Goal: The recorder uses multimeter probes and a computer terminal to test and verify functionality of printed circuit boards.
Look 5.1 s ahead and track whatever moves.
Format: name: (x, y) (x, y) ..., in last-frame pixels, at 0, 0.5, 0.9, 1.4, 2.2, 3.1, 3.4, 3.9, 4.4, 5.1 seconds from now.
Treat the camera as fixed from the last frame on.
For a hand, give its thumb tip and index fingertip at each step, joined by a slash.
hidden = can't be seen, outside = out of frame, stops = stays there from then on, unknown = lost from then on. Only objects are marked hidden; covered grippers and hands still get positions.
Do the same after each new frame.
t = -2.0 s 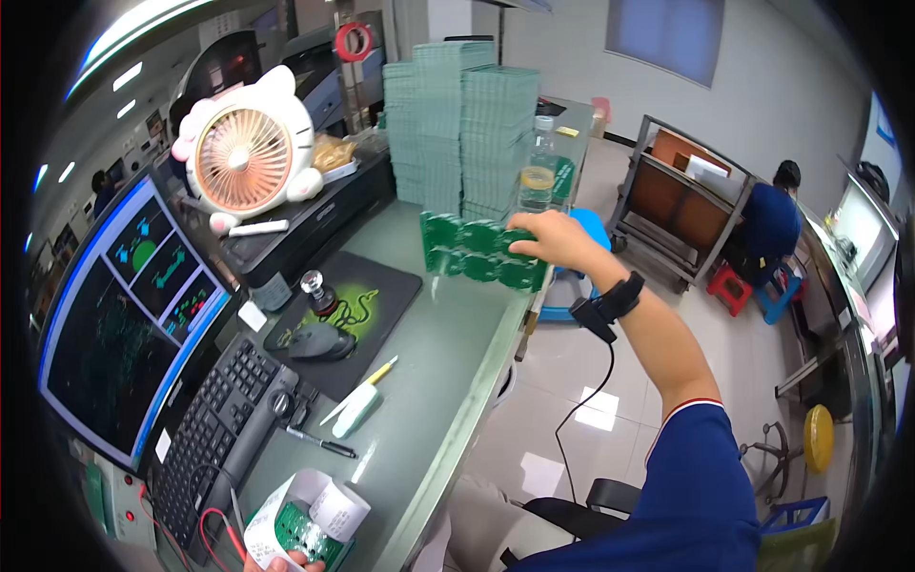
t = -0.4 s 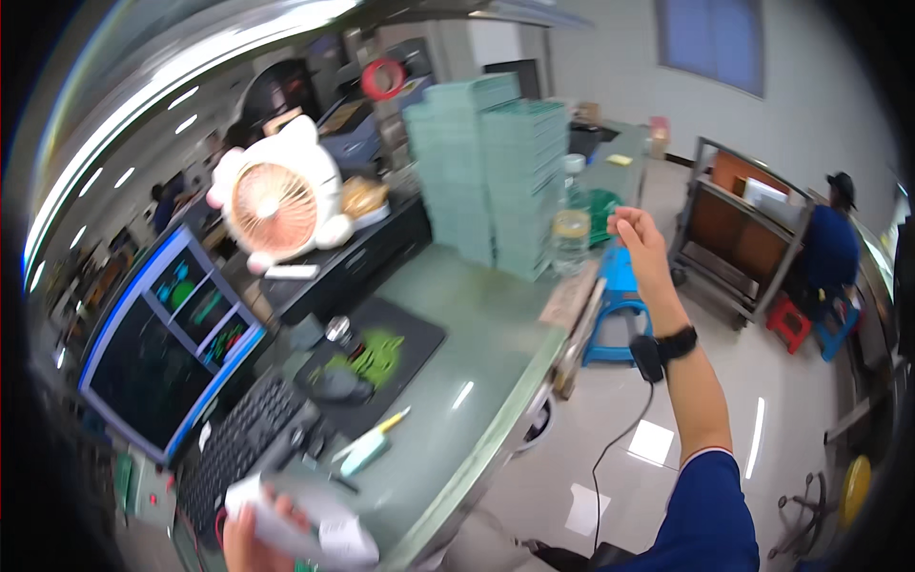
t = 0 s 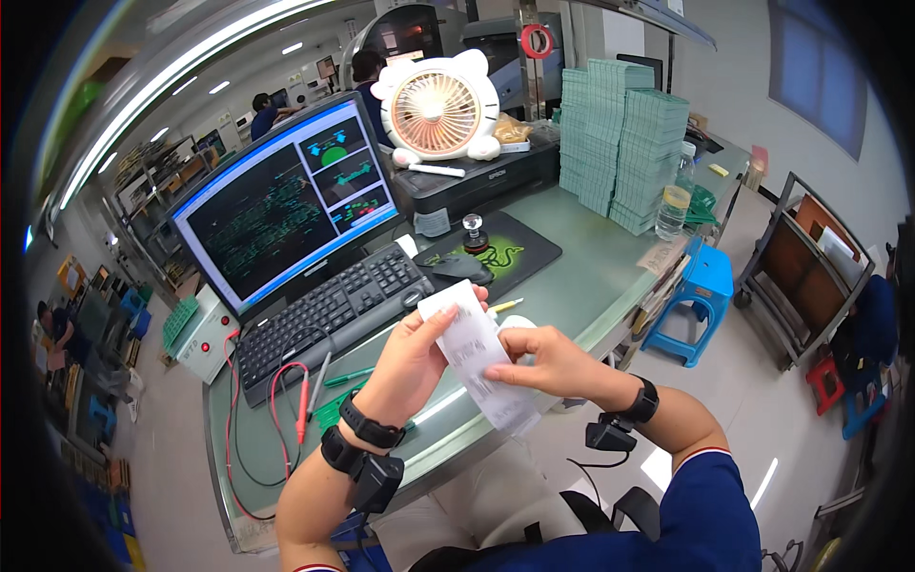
long printed paper strip: (479, 357) (445, 380) (405, 395) (429, 399) (412, 406) (412, 430) (417, 424) (427, 399) (435, 391) (449, 414)
left hand: (451, 303)/(475, 291) (365, 311)/(392, 296) (381, 378)/(410, 358) (374, 430)/(384, 404) (364, 378)/(380, 372) (369, 387)/(390, 373) (372, 388)/(392, 374) (397, 380)/(413, 363) (422, 380)/(437, 366) (408, 382)/(417, 362)
right hand: (496, 378)/(499, 367) (569, 461)/(573, 451) (453, 368)/(412, 365) (426, 367)/(419, 348) (395, 377)/(382, 350) (412, 371)/(387, 353) (407, 378)/(389, 371) (414, 346)/(402, 333) (425, 351)/(396, 331) (417, 364)/(403, 351)

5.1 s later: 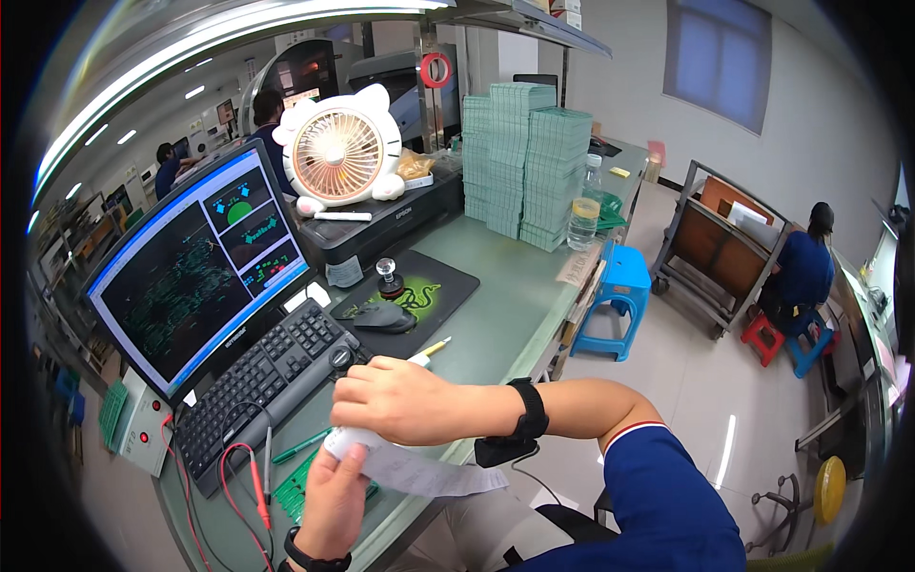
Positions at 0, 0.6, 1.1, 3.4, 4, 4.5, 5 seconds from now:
long printed paper strip: (410, 470) (390, 457) (385, 451) (456, 321) (422, 372) (395, 383) (430, 375)
left hand: (361, 448)/(362, 425) (369, 439)/(378, 418) (363, 437)/(372, 415) outside (266, 526)/(280, 521) (267, 541)/(279, 533) outside/(281, 565)
right hand: (364, 428)/(347, 418) (378, 418)/(341, 402) (375, 407)/(357, 398) (402, 270)/(386, 253) (398, 325)/(387, 313) (365, 334)/(352, 320) (401, 330)/(392, 313)

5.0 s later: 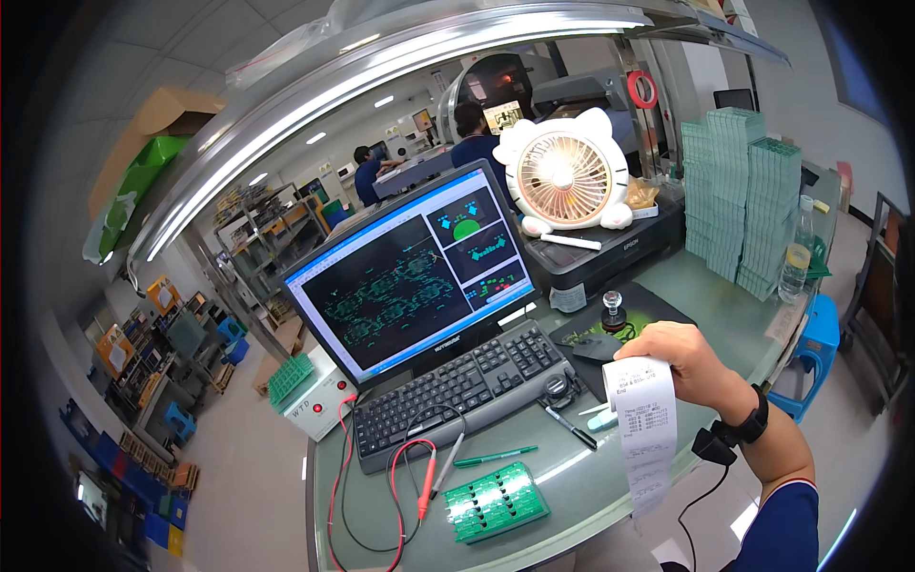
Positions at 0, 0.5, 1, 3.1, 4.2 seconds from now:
long printed paper strip: (646, 426) (648, 418) (615, 415) (569, 425) (570, 436)
left hand: (399, 554)/(411, 548) outside outside (536, 336)/(549, 329) (556, 366)/(568, 347)
right hand: (631, 377)/(627, 361) (629, 377)/(627, 355) (588, 346)/(583, 329) (546, 307)/(524, 291) (564, 338)/(532, 315)

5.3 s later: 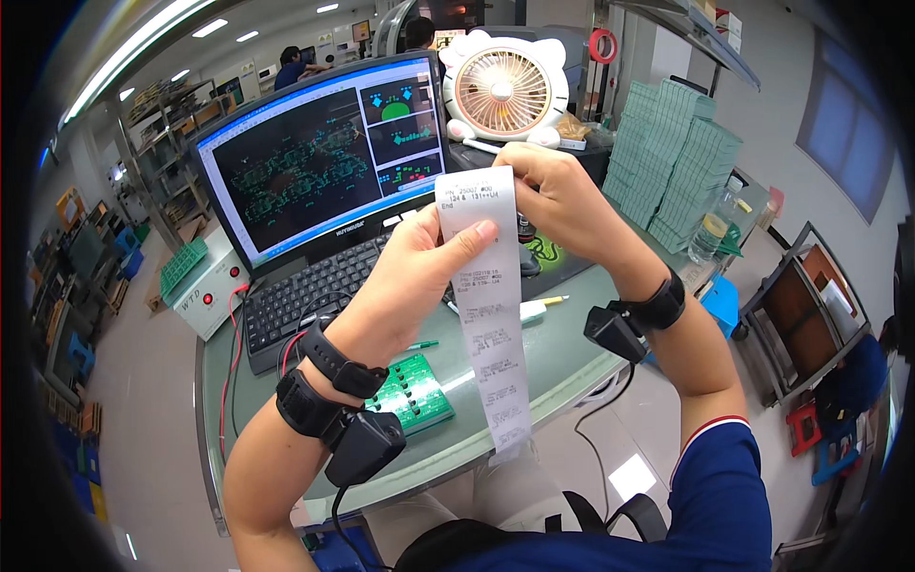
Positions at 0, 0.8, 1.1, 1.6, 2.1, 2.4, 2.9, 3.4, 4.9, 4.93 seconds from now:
long printed paper strip: (489, 307) (390, 307) (375, 332) (418, 338) (518, 295) (551, 258) (572, 259) (597, 274) (589, 255) (587, 252)
left hand: (489, 221)/(495, 214) (237, 183)/(243, 176) (200, 210)/(203, 206) (250, 228)/(269, 223) (444, 230)/(445, 238) (478, 197)/(480, 208) (501, 189)/(501, 203) (511, 181)/(510, 187) (540, 194)/(543, 195) (530, 186)/(532, 187)
right hand: (498, 192)/(491, 169) (513, 386)/(496, 397) (521, 387)/(504, 403) (591, 428)/(590, 434) (535, 262)/(534, 245) (532, 237)/(525, 221) (540, 202)/(527, 180) (533, 178)/(522, 172) (539, 177)/(532, 182) (542, 177)/(530, 190)

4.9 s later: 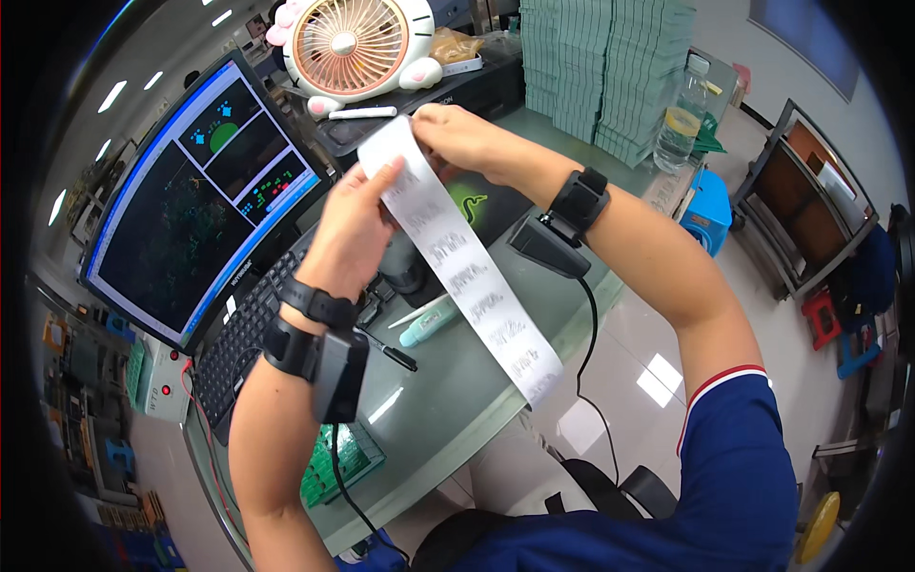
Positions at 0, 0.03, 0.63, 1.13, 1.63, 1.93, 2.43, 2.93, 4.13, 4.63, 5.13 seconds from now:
long printed paper strip: (457, 257) (451, 255) (424, 263) (439, 276) (461, 256) (464, 264) (451, 267) stops
red and grey test probes: (274, 438) (274, 438) (274, 438) (274, 438) (274, 438) (274, 438) (274, 438) (274, 438) (277, 428) (253, 424) (130, 530)
black and clear magnifier loupe: (418, 184) (418, 184) (418, 184) (418, 184) (456, 143) (427, 188) (412, 190) stops
white pen tool with yellow tip: (415, 313) (415, 313) (415, 313) (415, 313) (415, 313) (415, 313) (415, 313) (416, 319) hidden (412, 325) (266, 330)
left hand: (400, 161)/(410, 156) (384, 156)/(395, 151) (298, 165)/(309, 164) (379, 176)/(382, 181) (386, 177)/(384, 190) (391, 183)/(384, 199) (369, 176)/(367, 182) outside (273, 438)/(258, 441) (256, 434)/(255, 442) (117, 520)/(123, 522)
right hand: (398, 135)/(402, 141) (400, 135)/(400, 152) (546, 351)/(555, 363) (469, 189)/(465, 168) (454, 152)/(447, 132) (434, 186)/(420, 165) (413, 180)/(409, 145) (439, 318)/(426, 303) (314, 362)/(309, 351) (430, 309)/(425, 307) (244, 347)/(260, 325)

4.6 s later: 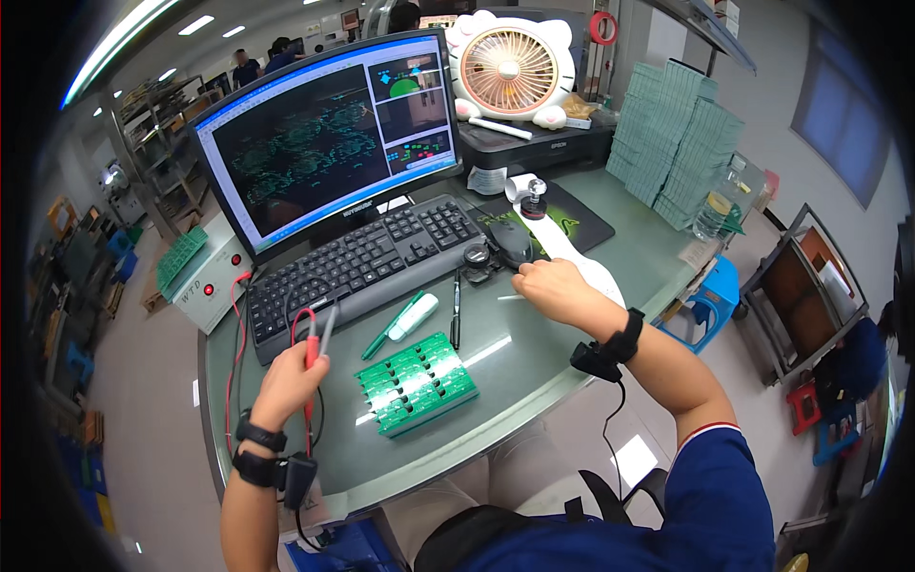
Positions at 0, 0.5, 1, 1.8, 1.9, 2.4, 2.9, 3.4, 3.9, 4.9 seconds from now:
red and grey test probes: (317, 350) (108, 393) (236, 349) (225, 359) (223, 358) (269, 365) (328, 375) (335, 349) (339, 361) (232, 348)
white pen tool with yellow tip: (515, 297) (447, 238) (450, 262) (525, 243) (523, 241) (532, 254) (486, 384) (518, 242) (522, 248) (526, 246)
left hand: (321, 358)/(310, 369) (94, 378)/(103, 384) (189, 339)/(199, 349) (210, 349)/(226, 356) (211, 347)/(227, 354) (268, 346)/(287, 365) (330, 359)/(354, 376) (352, 329)/(380, 353) (374, 349)/(401, 364) (232, 337)/(255, 331)
right hand: (533, 288)/(528, 286) (421, 243)/(438, 234) (411, 252)/(409, 252) (504, 253)/(513, 225) (507, 255)/(512, 223) (500, 245)/(509, 235) (456, 361)/(467, 358) (500, 243)/(503, 221) (506, 255)/(505, 226) (508, 251)/(506, 219)

